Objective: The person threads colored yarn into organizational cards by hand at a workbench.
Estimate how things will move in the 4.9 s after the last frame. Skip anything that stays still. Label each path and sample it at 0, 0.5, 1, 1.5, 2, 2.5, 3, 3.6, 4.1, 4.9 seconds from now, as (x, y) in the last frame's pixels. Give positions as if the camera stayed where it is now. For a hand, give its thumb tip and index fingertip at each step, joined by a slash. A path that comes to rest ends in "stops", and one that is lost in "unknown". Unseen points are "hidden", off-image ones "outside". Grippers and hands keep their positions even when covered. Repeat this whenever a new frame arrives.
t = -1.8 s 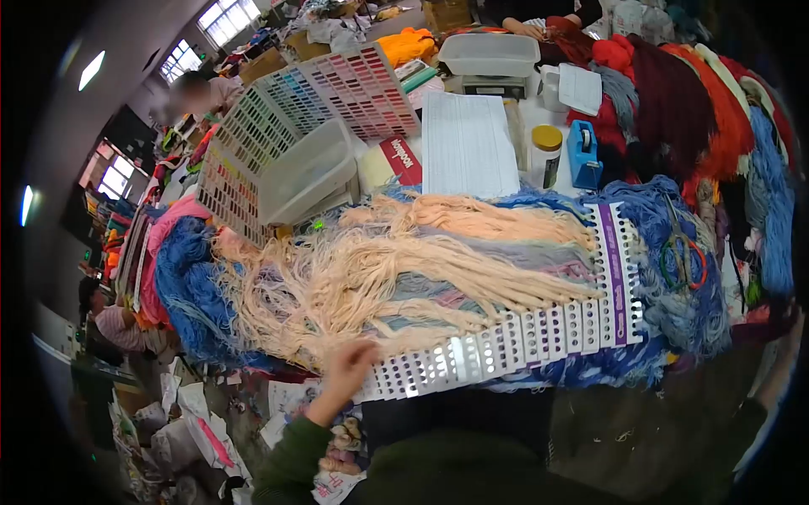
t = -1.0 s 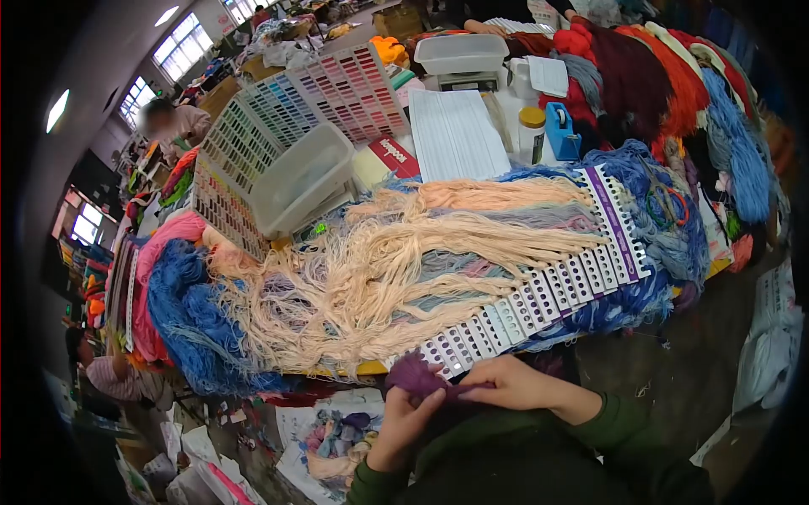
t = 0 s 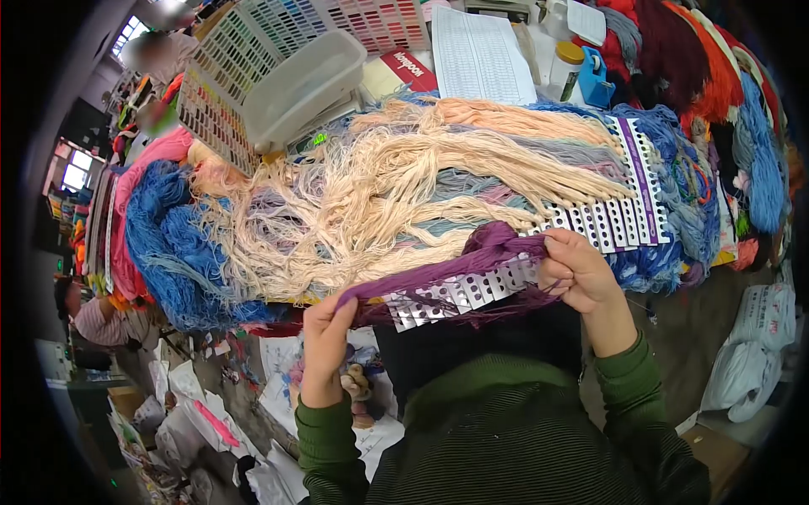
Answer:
purple yarn skein: (461, 265) (481, 266) (472, 279) (434, 292) (332, 386) (180, 391) (328, 367) (354, 353) (319, 353) (357, 302)
left hand: (358, 306)/(366, 288) (475, 298)/(479, 274) (441, 299)/(447, 303) (345, 318)/(355, 322) (276, 361)/(308, 341) (63, 366)/(63, 380) (351, 362)/(371, 344) (378, 343)/(393, 328) (328, 346)/(331, 338) (378, 297)/(380, 300)
right hand: (548, 241)/(532, 243) (526, 288)/(507, 284) (504, 279)/(503, 288) (554, 238)/(551, 264) (357, 403)/(365, 397) (277, 372)/(280, 358) (394, 352)/(390, 350) (414, 333)/(407, 332) (547, 177)/(544, 170) (388, 316)/(384, 294)

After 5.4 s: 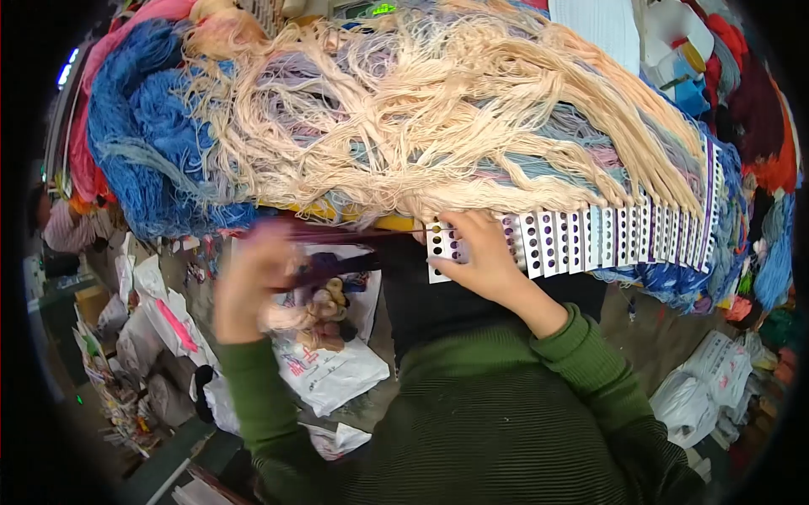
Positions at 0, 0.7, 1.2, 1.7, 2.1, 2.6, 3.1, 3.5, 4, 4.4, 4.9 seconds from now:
purple yarn skein: (310, 259) (392, 277) (400, 271) (344, 266) (404, 236) (392, 231) (299, 251) (410, 270) stops
left hand: (265, 243)/(272, 233) (395, 256)/(442, 241) (421, 260)/(458, 243) (317, 269)/(330, 259) (444, 241)/(440, 248) (426, 239)/(440, 229) (230, 283)/(239, 268) (429, 257)/(461, 243) (451, 261)/(482, 250) (447, 258)/(474, 243) (448, 268)/(472, 278)
right hand: (444, 255)/(446, 219) (450, 284)/(442, 284) (468, 274)/(463, 276) (716, 199)/(714, 183) (462, 255)/(466, 232) (476, 246)/(469, 237) (467, 253)/(466, 225) (464, 278)/(458, 279) (468, 275)/(460, 274) (473, 272)/(466, 273) (512, 287)/(506, 286)

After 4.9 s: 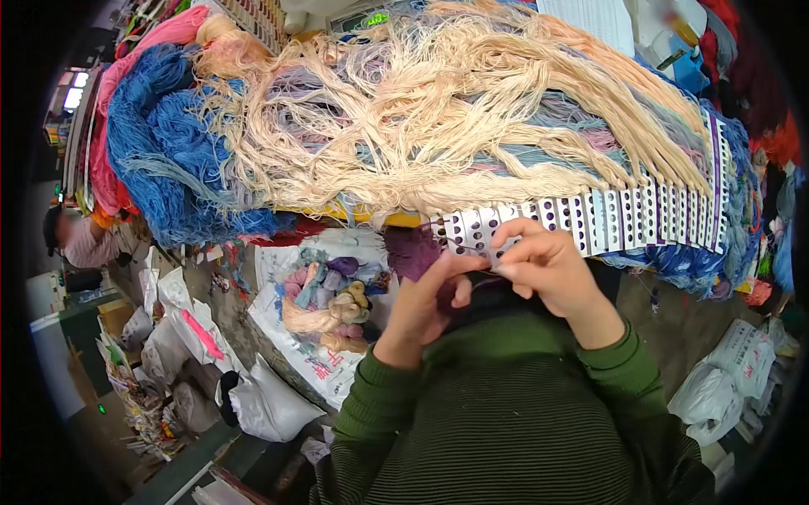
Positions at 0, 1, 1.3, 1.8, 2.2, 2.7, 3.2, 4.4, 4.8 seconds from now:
purple yarn skein: (412, 254) (416, 232) (431, 222) (437, 220) (325, 250) (408, 259) (395, 241) (293, 236) (372, 291)
left hand: (448, 255)/(471, 264) (468, 232)/(464, 239) (470, 222)/(469, 234) (460, 228)/(457, 233) (282, 257)/(292, 254) (417, 246)/(457, 239) (431, 243)/(438, 238) (224, 231)/(228, 227) (357, 273)/(369, 262)
right hand: (508, 269)/(501, 268) (490, 229)/(490, 223) (481, 251)/(484, 223) (498, 232)/(493, 212) (488, 240)/(488, 217) (477, 261)/(472, 257) (635, 194)/(632, 188) (509, 243)/(508, 223) (528, 147)/(524, 122)

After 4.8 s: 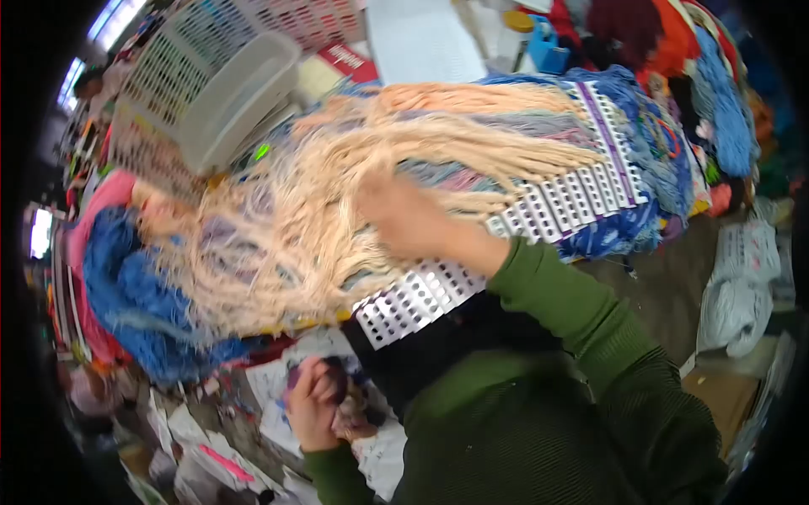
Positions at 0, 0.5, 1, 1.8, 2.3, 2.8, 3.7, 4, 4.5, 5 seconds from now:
purple yarn skein: (322, 379) (343, 348) (341, 350) (365, 304) (371, 304) (302, 358) (362, 341) (322, 347) (380, 341) (327, 360)
left hand: (305, 369)/(312, 357) (329, 327)/(370, 300) (346, 329)/(370, 317) (410, 281)/(413, 291) (410, 295)/(415, 290) (316, 348)/(336, 334) (376, 322)/(401, 311) (301, 352)/(316, 361) (440, 326)/(440, 320) (268, 372)/(263, 380)
right hand: (389, 225)/(379, 206) (376, 331)/(374, 332) (409, 308)/(400, 311) (426, 305)/(418, 282) (434, 282)/(423, 272) (419, 298)/(419, 291) (422, 318)/(417, 322) (524, 219)/(520, 225) (454, 327)/(451, 326) (648, 161)/(640, 147)

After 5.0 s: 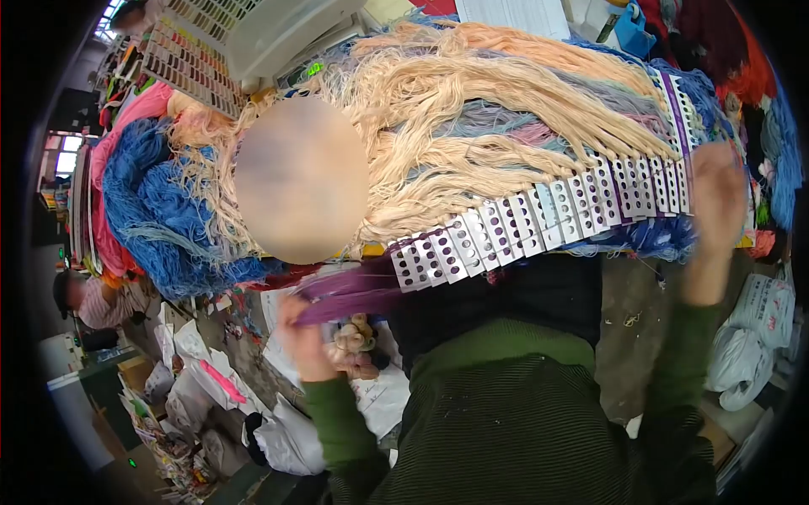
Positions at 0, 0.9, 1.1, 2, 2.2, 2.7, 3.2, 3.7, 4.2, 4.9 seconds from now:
purple yarn skein: (348, 297) (403, 235) (427, 234) (399, 273) (385, 279) (400, 254) (438, 226) (419, 224) (344, 283) (418, 251)
left hand: (282, 300)/(275, 308) (447, 221)/(457, 219) (485, 227)/(491, 227) (393, 240)/(448, 231) (385, 253)/(428, 251) (468, 234)/(473, 232) (495, 218)/(500, 225) (466, 228)/(466, 231) (360, 262)/(379, 256) (451, 240)/(467, 239)
right hand: (725, 175)/(721, 158) (495, 230)/(492, 219) (506, 221)/(498, 209) (438, 277)/(434, 270) (542, 216)/(523, 203) (525, 206)/(527, 196) (508, 244)/(510, 218) (505, 232)/(506, 204) (495, 236)/(498, 216) (521, 246)/(523, 249)

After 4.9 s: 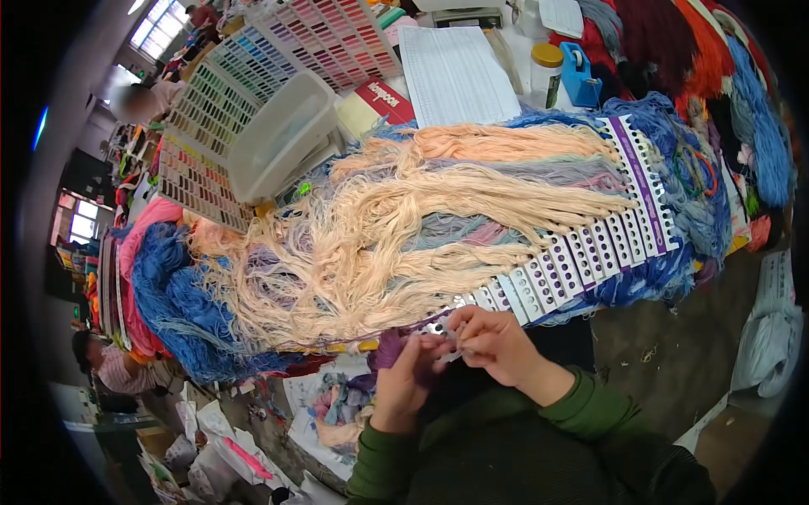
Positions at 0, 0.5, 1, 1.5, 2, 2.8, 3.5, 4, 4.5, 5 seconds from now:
purple yarn skein: (391, 350) (354, 361) (421, 320) (413, 324) (318, 370) (403, 355) (358, 369) (427, 318) (429, 314) (320, 368)
left hand: (416, 338)/(428, 337) (392, 339)/(407, 337) (467, 308)/(474, 313) (459, 312)/(467, 307) (283, 378)/(293, 367) (429, 339)/(453, 327) (309, 361)/(310, 365) (482, 304)/(490, 307) (474, 304)/(482, 300) (288, 354)/(294, 344)
right hand: (465, 339)/(465, 342) (573, 224)/(573, 224) (480, 322)/(480, 302) (491, 302)/(484, 296) (487, 308)/(482, 290) (475, 344)/(471, 345) (690, 211)/(683, 196) (496, 308)/(496, 293) (509, 298)/(501, 292) (503, 303)/(499, 289)

